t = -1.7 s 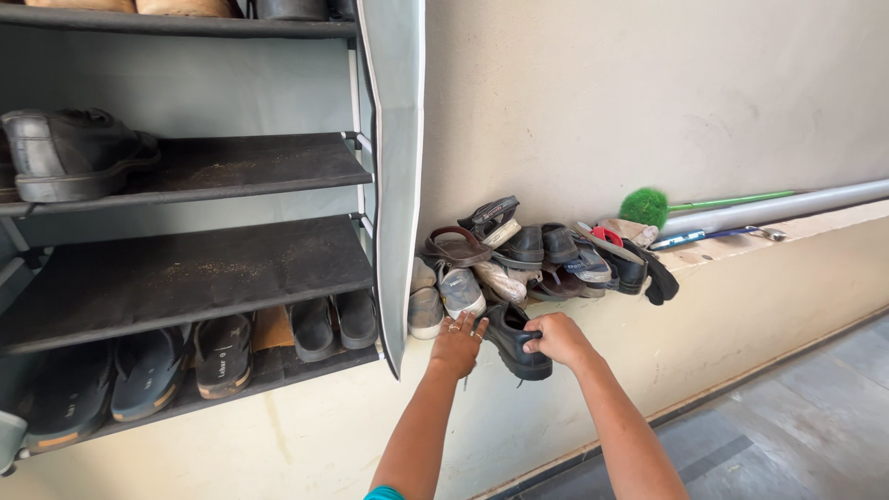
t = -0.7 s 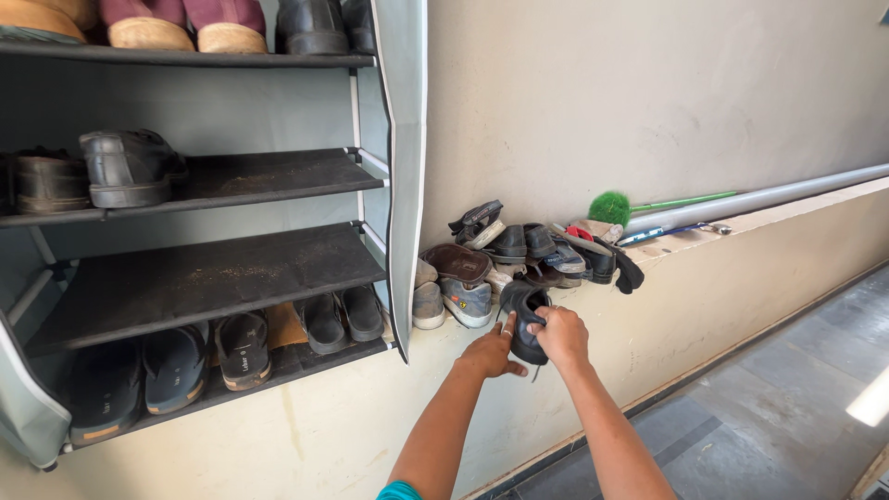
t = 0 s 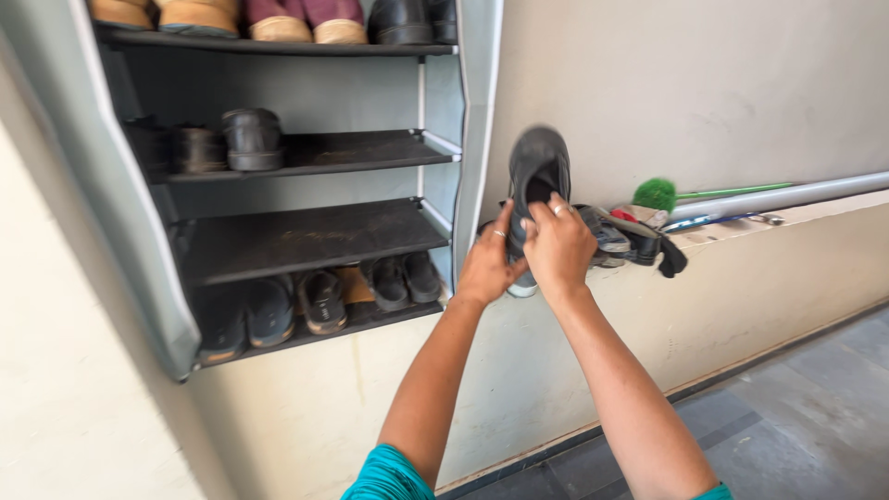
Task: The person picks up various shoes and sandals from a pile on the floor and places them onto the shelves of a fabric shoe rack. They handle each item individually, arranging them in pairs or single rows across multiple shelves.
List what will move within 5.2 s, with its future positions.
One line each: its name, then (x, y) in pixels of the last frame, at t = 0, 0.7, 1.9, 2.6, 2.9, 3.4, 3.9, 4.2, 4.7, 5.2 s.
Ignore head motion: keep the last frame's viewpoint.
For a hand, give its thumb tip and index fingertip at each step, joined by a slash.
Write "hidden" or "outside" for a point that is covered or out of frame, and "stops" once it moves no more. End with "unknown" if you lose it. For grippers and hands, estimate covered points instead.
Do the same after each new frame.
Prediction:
black lace-up leather shoe: (539, 181) (375, 158) (326, 142) (331, 148) (336, 153) (332, 151) (326, 154) (330, 150) (313, 142) (313, 142)
left hand: (528, 263)/(506, 198) (422, 233)/(349, 167) (318, 125)/(318, 80) (293, 131)/(295, 129) (315, 127)/(331, 123) (307, 141)/(268, 108) (291, 156)/(263, 123) (304, 155)/(277, 123) (320, 163)/(309, 129) (424, 184)/(431, 167)
right hand: (527, 223)/(534, 213) (389, 181)/(392, 160) (329, 125)/(318, 113) (366, 154)/(369, 159) (340, 121)/(332, 119) (316, 146)/(338, 136) (312, 155)/(338, 145) (322, 150)/(353, 123) (373, 153)/(383, 133) (499, 168)/(497, 167)

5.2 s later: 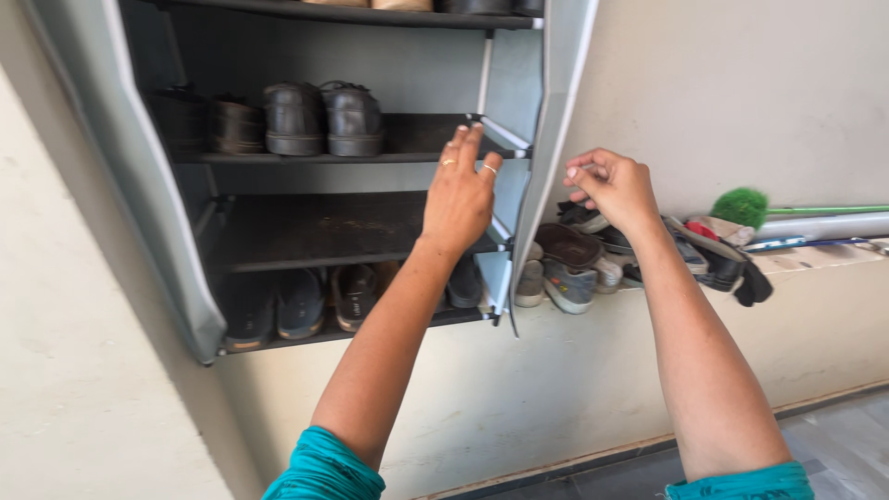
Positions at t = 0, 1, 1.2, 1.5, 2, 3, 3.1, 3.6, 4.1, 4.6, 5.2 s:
brown flip-flop: (569, 246) (569, 246) (569, 246) (571, 233) (567, 239) (614, 197) (622, 194) (628, 181) (536, 164) (515, 217) (512, 243)
left hand: (481, 181)/(493, 161) (561, 243)/(567, 229) (544, 250)/(550, 233) (531, 253)/(534, 240) (552, 276)/(550, 254) (597, 251)/(605, 225) (601, 254)/(611, 226) (579, 268)/(601, 227) (505, 246)/(521, 200) (505, 287)/(518, 255) (510, 300)/(524, 270)
right hand: (575, 168)/(571, 167) (597, 239)/(595, 239) (568, 253)/(568, 250) (552, 254)/(554, 248) (570, 257)/(574, 259) (624, 236)/(622, 236) (630, 240)/(626, 240) (624, 250)/(623, 240) (553, 221)/(554, 215) (550, 261)/(553, 264) (552, 273)/(557, 279)

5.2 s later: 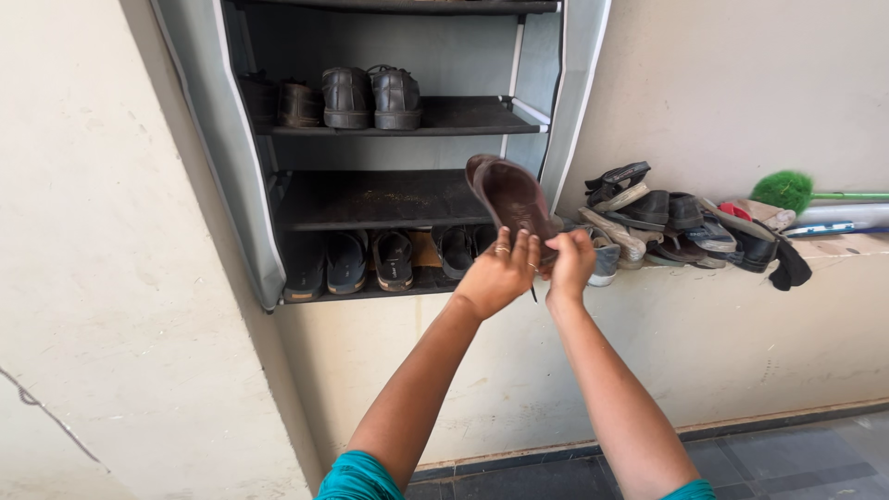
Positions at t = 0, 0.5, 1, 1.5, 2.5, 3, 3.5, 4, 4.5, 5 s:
brown flip-flop: (514, 204) (488, 208) (483, 199) (482, 189) (496, 191) (495, 180) (518, 186) stops
black strap sandal with pale sole: (618, 187) (618, 187) (618, 187) (618, 187) (618, 187) (618, 187) (618, 187) (618, 187) (601, 198) (601, 199)
left hand: (517, 259)/(530, 234) (484, 250)/(492, 229) (481, 239)/(488, 221) (495, 236)/(491, 212) (506, 228)/(489, 212) (503, 224)/(491, 212) (568, 193)/(577, 177) (595, 216)/(589, 209) (594, 222)/(581, 221) (589, 221)/(577, 221)
right hand: (556, 240)/(560, 245) (510, 226)/(515, 223) (502, 209)/(509, 200) (509, 193)/(511, 188) (515, 199)/(516, 190) (504, 195)/(496, 188) (605, 189)/(593, 188) (663, 212)/(660, 205) (625, 216)/(634, 217) (609, 202)/(620, 204)

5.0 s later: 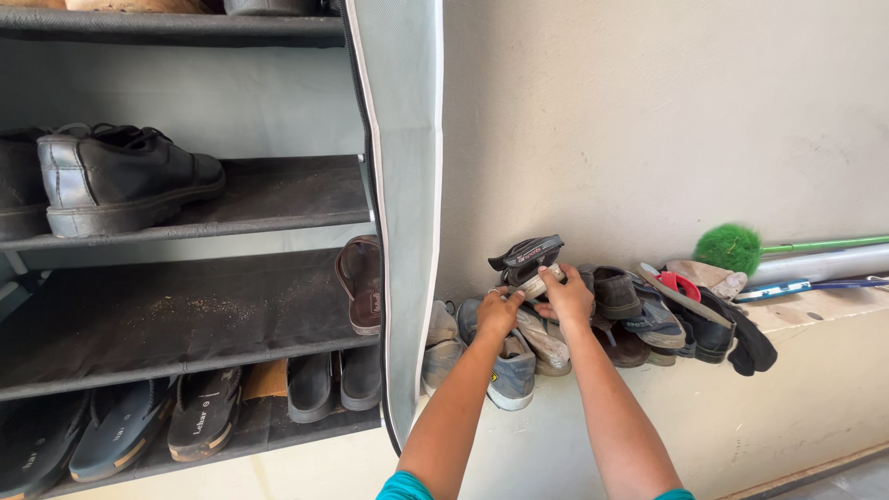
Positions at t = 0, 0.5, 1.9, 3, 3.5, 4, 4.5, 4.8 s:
black strap sandal with pale sole: (529, 267) (535, 273) (533, 419) (193, 402) (111, 362) (67, 325) (59, 324) (48, 318)
left hand: (520, 291)/(506, 289) (521, 289)/(499, 282) (502, 451)/(490, 366) (206, 436)/(177, 352) (125, 389)/(91, 329) (35, 356)/(15, 296) (10, 357)/(24, 337) (15, 350)/outside
right hand: (541, 268)/(558, 268) (555, 284)/(567, 278) outside/(550, 484) (241, 493)/(283, 389) (130, 450)/(190, 316) (72, 390)/(146, 288) (76, 370)/(134, 323) (63, 375)/(144, 319)

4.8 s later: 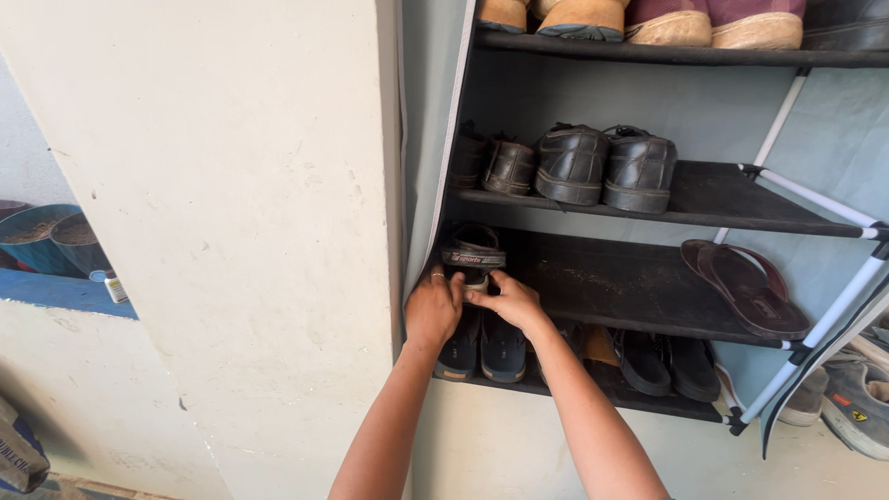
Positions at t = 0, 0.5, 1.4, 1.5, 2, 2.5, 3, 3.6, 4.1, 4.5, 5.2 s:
black strap sandal with pale sole: (472, 258) (469, 253) (473, 253) (471, 252) (449, 251) stops
left hand: (459, 275)/(439, 265) (471, 293)/(455, 272) (464, 294)/(452, 265) (461, 295)/(454, 267) (569, 307)/(583, 281) (778, 343)/(807, 324) (887, 371)/outside (881, 360)/(877, 341) outside/(877, 304) outside/(868, 311) outside
right hand: (464, 296)/(492, 269) (467, 293)/(492, 262) (506, 303)/(506, 280) (521, 302)/(519, 280) (625, 302)/(617, 285) (823, 325)/(805, 314) outside outside outside (888, 359)/outside (880, 363)/outside

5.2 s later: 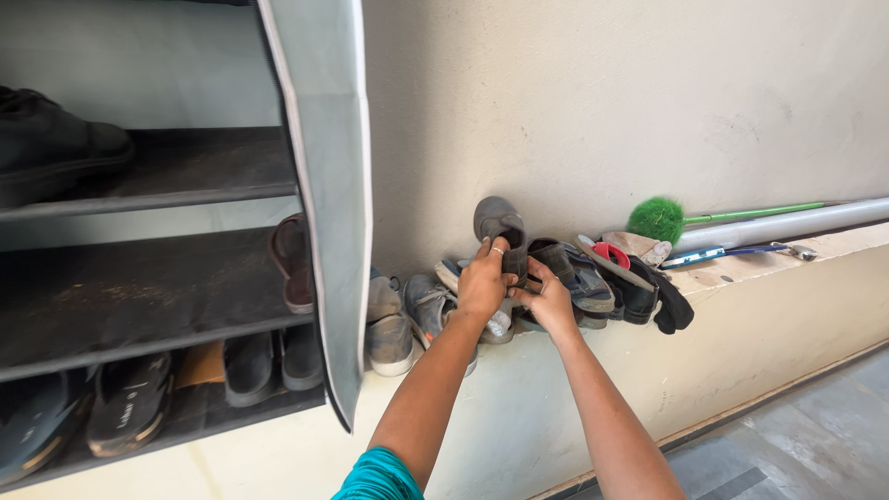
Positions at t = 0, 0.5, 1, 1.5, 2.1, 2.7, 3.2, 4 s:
dusty dark grey shoe: (501, 236) (507, 236) (449, 242) outside hidden outside (168, 114) (213, 125)
left hand: (512, 278)/(505, 251) (504, 291)/(502, 254) (462, 305)/(459, 252) (310, 316)/(276, 227) outside (183, 161)/(127, 82) (244, 145)/(206, 92) (283, 155)/(211, 94)
right hand: (510, 293)/(528, 259) (495, 304)/(531, 251) (451, 322)/(512, 237) (316, 335)/(410, 206) (69, 338)/(188, 166) (187, 213)/(268, 107) (236, 187)/(289, 112) (272, 182)/(303, 129)

